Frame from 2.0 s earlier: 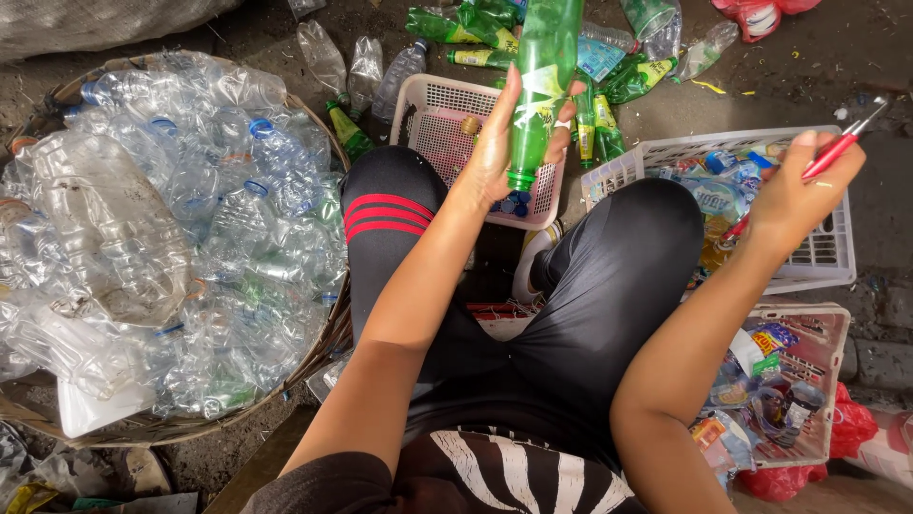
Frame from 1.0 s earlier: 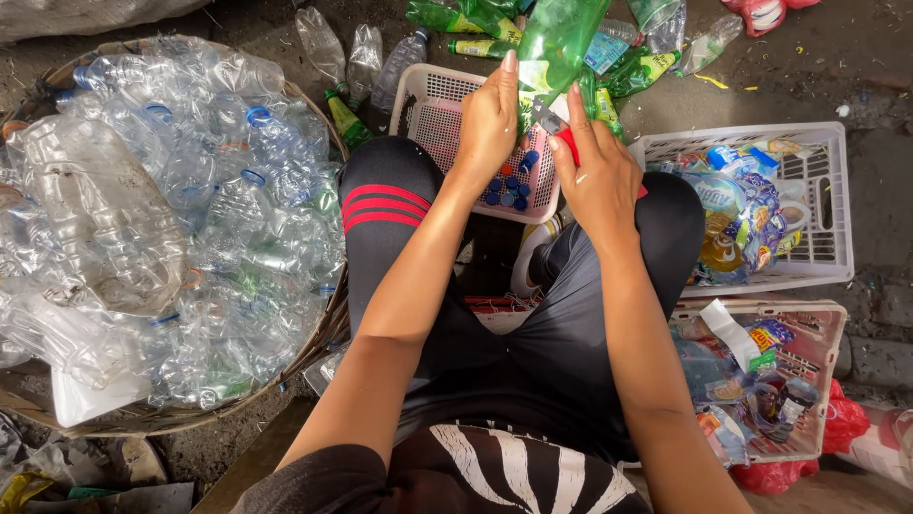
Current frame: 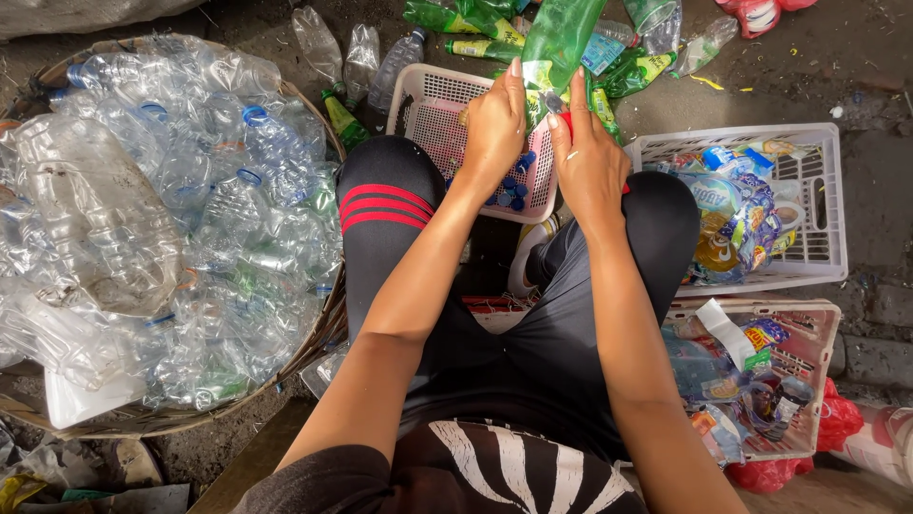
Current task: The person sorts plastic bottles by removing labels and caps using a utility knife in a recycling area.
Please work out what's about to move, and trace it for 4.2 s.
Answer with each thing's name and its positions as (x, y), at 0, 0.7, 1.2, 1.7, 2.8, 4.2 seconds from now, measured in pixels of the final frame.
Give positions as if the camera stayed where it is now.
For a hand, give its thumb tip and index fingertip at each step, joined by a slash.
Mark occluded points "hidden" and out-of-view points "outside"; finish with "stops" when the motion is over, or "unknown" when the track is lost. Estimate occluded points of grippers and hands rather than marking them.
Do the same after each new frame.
green plastic bottle: (553, 51) (567, 80) (539, 143) (557, 144) (536, 52) (497, 76)
red utility knife: (568, 124) (576, 127) (563, 137) (596, 92) (804, 135) (551, 120)
left hand: (514, 72)/(520, 94) (514, 90)/(515, 142) (520, 116)/(506, 153) (537, 117)/(509, 144) (532, 73)/(532, 70) (516, 83)/(520, 72)
right hand: (556, 122)/(584, 74) (557, 136)/(553, 99) (554, 145)/(545, 121) (565, 101)/(571, 102) (779, 128)/(811, 110) (540, 116)/(577, 65)

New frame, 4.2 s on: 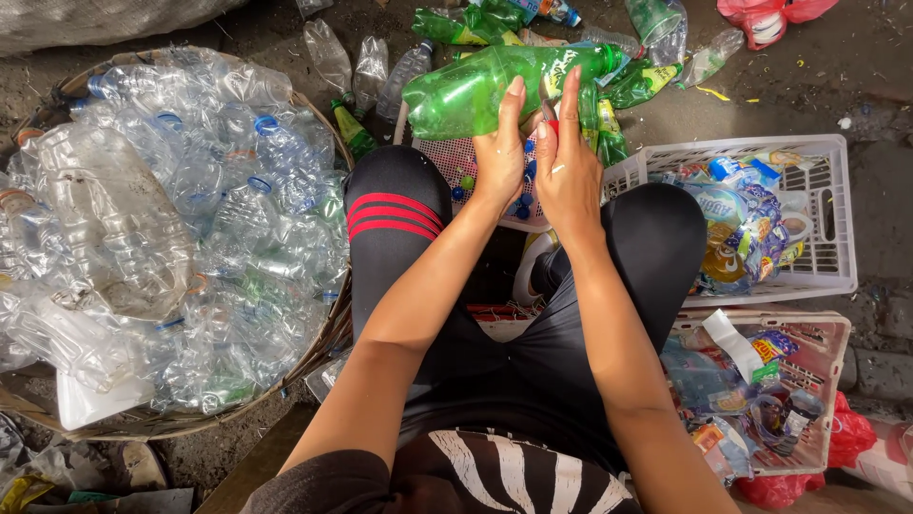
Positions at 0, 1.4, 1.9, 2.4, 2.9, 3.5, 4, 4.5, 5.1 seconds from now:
green plastic bottle: (499, 87) (569, 123) (524, 93) (529, 95) (530, 93) (531, 96) (529, 109) (527, 146) (514, 161)
red utility knife: (552, 130) (652, 67) (566, 127) (563, 126) (560, 121) (562, 114) (590, 126) (602, 151) (593, 140)
left hand: (518, 94)/(522, 84) (568, 146)/(575, 110) (527, 96)/(524, 86) (531, 105)/(524, 84) (525, 110)/(524, 92) (530, 113)/(526, 107) (532, 112)/(534, 100) (526, 152)/(539, 136) (518, 162)/(525, 155)
right hand: (541, 126)/(577, 76) (605, 66)/(617, 66) (551, 126)/(578, 117) (552, 121)/(577, 127) (548, 114)/(574, 126) (548, 107)/(571, 126) (572, 118)/(620, 52) (579, 151)/(566, 117) (587, 129)/(570, 102)

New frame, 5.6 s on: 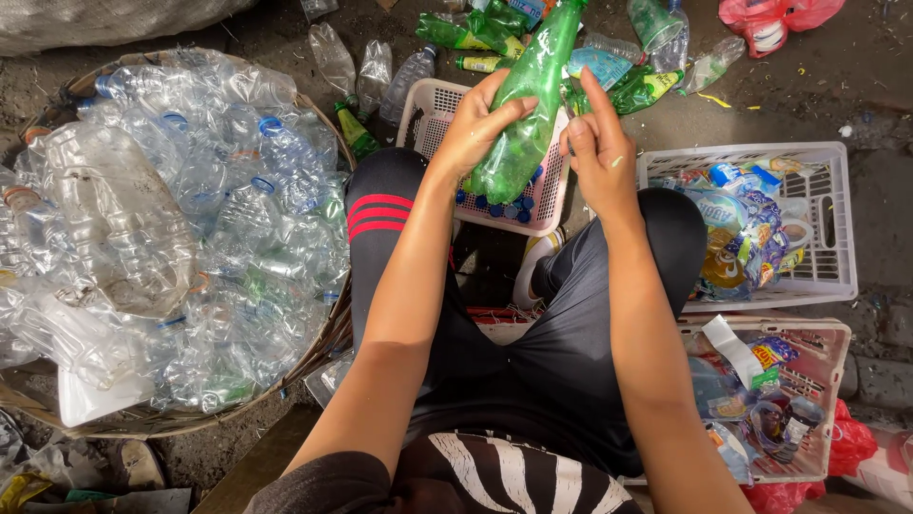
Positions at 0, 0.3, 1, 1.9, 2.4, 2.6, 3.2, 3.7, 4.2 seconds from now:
green plastic bottle: (529, 103) (538, 99) (546, 110) (556, 122) (560, 125) (563, 128) (572, 126) (573, 116) (560, 119)
red utility knife: (573, 136) (577, 116) (698, 135) (751, 166) (775, 174) (790, 175) (797, 217) (805, 193) (609, 144)
left hand: (527, 107)/(536, 84) (540, 111)/(544, 80) (536, 109)/(551, 81) (551, 117)/(565, 100) (556, 123)/(572, 103) (558, 125)/(573, 102) (579, 131)/(581, 118) (572, 132)/(566, 92) (561, 129)/(556, 104)
right hand: (572, 122)/(585, 75) (576, 112)/(573, 74) (752, 84)/(704, 99) (782, 120)/(795, 85) (782, 143)/(825, 114) (801, 157)/(815, 131) (799, 222)/(791, 196) (786, 189)/(810, 183) (594, 145)/(613, 140)

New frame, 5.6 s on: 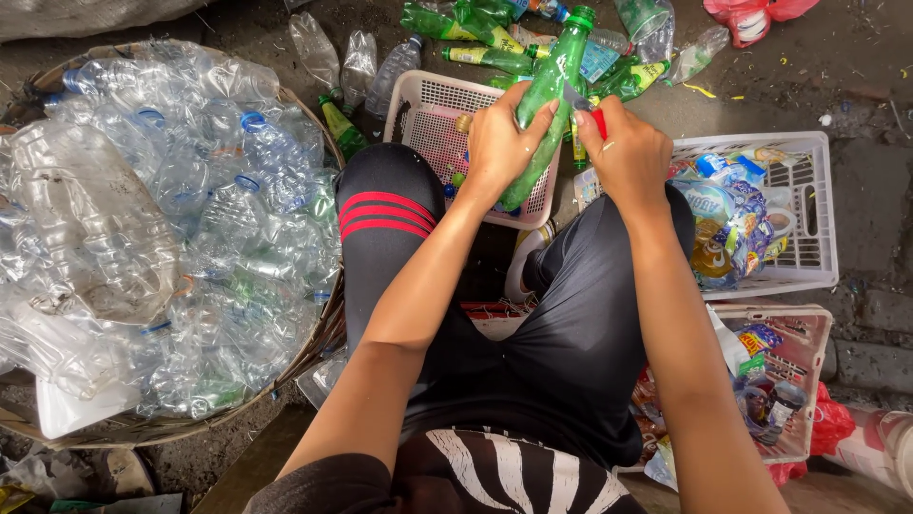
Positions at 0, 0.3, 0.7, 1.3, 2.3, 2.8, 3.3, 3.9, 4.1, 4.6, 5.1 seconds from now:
green plastic bottle: (545, 107) (547, 116) (544, 131) (548, 125) (549, 144) (541, 131) (546, 127) (555, 139) (548, 125) (551, 126) (553, 131)
red utility knife: (598, 121) (604, 120) (614, 122) (600, 126) (607, 120) (601, 128) (598, 121) (617, 104) (599, 120) (596, 124) (604, 116)
left hand: (551, 107)/(532, 89) (552, 117)/(538, 91) (552, 127)/(541, 111) (553, 123)/(545, 101) (563, 139)/(553, 125) (555, 128)/(545, 110) (552, 127)/(548, 106) (564, 136)/(554, 115) (558, 122)/(543, 100) (555, 131)/(540, 101) (558, 134)/(541, 105)
right hand: (583, 114)/(606, 120) (587, 115)/(611, 119) (601, 113)/(616, 124) (578, 123)/(609, 129) (587, 111)/(614, 125) (582, 124)/(610, 133) (580, 115)/(605, 125) (605, 91)/(622, 116) (583, 109)/(605, 125) (580, 115)/(607, 127) (588, 103)/(611, 119)

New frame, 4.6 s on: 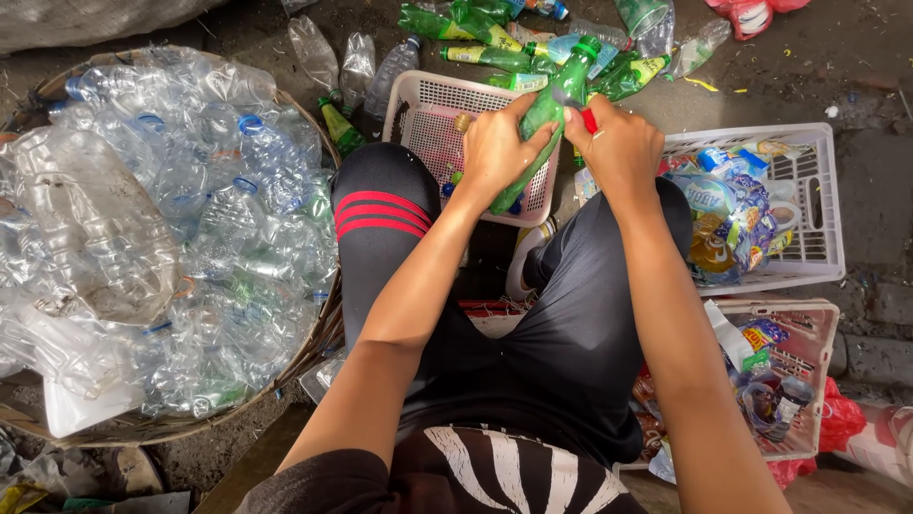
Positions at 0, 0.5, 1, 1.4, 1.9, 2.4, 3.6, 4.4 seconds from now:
red utility knife: (588, 120) (596, 111) (604, 108) (620, 87) (591, 115) (595, 114) (601, 107) (585, 126)
left hand: (547, 128)/(531, 98) (550, 130)/(533, 102) (554, 132)/(534, 103) (549, 116)/(534, 95) (555, 117)/(544, 85) (553, 123)/(545, 96) (534, 94)/(551, 104) (519, 96)/(534, 84)
right hand: (572, 111)/(599, 123) (579, 100)/(603, 115) (587, 97)/(609, 117) (616, 80)/(623, 105) (571, 105)/(598, 116) (578, 102)/(602, 113) (583, 93)/(606, 113) (565, 118)/(587, 129)

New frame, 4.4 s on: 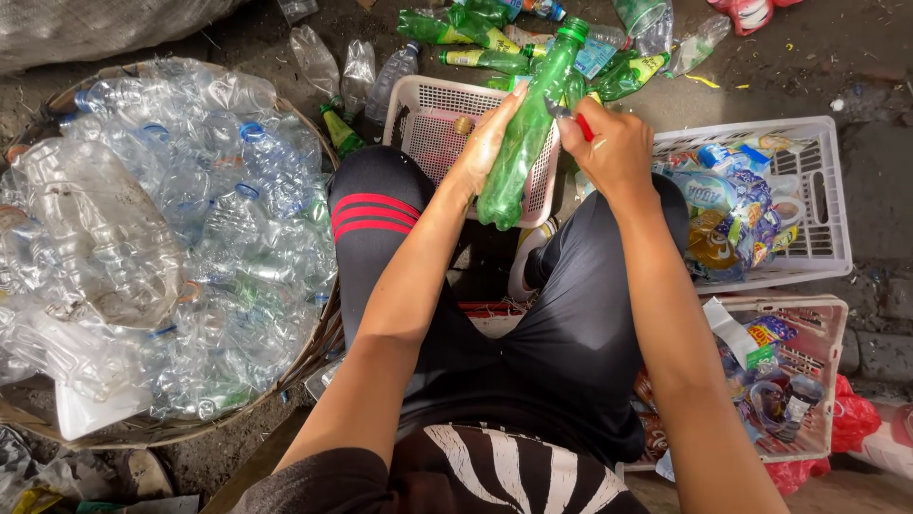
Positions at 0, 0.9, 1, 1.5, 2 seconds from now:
red utility knife: (582, 127) (590, 114) (577, 132) (583, 130) (583, 82)
left hand: (517, 99)/(532, 87) (522, 95)/(543, 119) (518, 93)/(537, 116) (523, 98)/(529, 128) (523, 100)/(543, 88)
right hand: (562, 120)/(585, 130) (571, 105)/(594, 122) (552, 131)/(584, 137) (560, 126)/(592, 141) (576, 92)/(591, 42)

